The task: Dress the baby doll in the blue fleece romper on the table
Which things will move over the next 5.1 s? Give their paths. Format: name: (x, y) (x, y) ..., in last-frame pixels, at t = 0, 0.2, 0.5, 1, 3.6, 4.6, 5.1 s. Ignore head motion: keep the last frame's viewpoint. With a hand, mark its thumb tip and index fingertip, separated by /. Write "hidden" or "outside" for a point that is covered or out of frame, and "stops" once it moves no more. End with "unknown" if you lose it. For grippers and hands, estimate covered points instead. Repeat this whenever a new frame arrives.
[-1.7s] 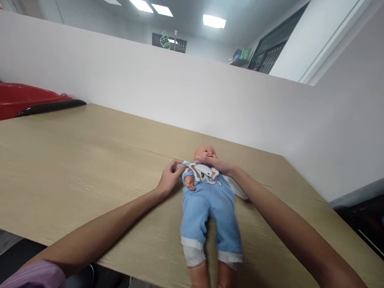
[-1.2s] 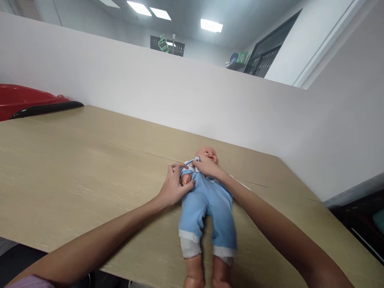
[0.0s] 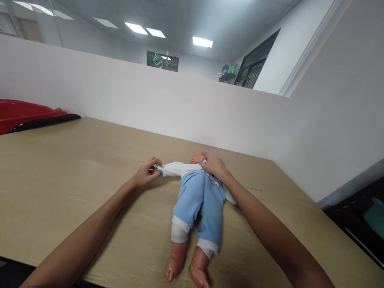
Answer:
blue fleece romper: (201, 197) (197, 198) (195, 200) stops
left hand: (159, 173)/(161, 169) (158, 173)/(159, 169) (158, 173)/(160, 171) (180, 166)/(179, 163) (206, 168)/(206, 167) (207, 167)/(204, 167) (181, 178)/(178, 179)
right hand: (202, 165)/(201, 162) (198, 167)/(200, 170) (208, 186)/(205, 183) (234, 204)/(233, 190) unknown

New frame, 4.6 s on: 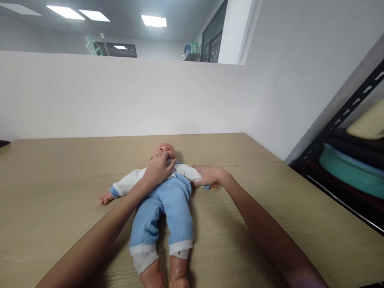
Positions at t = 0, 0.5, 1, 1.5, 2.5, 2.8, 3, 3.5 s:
baby doll in white onesie: (166, 187) (164, 189) (165, 190) (166, 189) (158, 181) (155, 181) (154, 181) (149, 182)
blue fleece romper: (164, 202) (164, 203) (167, 203) (168, 202) (152, 203) (133, 201) (130, 202) (138, 204)
left hand: (174, 161)/(172, 161) (144, 182)/(144, 184) (145, 182)/(143, 186) (140, 188)/(143, 185) (162, 142)/(163, 145) unknown
right hand: (193, 185)/(190, 178) (183, 181)/(185, 182) (186, 176)/(188, 173) (202, 178)/(201, 164) (174, 191)/(176, 184) (158, 186)/(162, 181) (162, 182)/(164, 182) (158, 183)/(163, 178)

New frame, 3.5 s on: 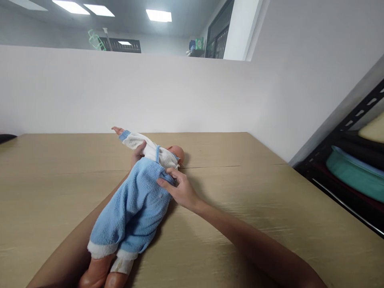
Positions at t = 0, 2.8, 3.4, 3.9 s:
right hand: (156, 182)/(161, 177) (169, 186)/(174, 183) (177, 193)/(171, 183) (175, 185)/(174, 179)

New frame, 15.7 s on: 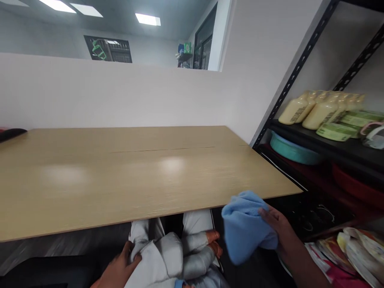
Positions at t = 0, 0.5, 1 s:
blue fleece romper: (247, 226) (206, 235) (201, 224)
right hand: (251, 207)/(243, 203) (220, 222)/(220, 225) (223, 209)/(219, 211)

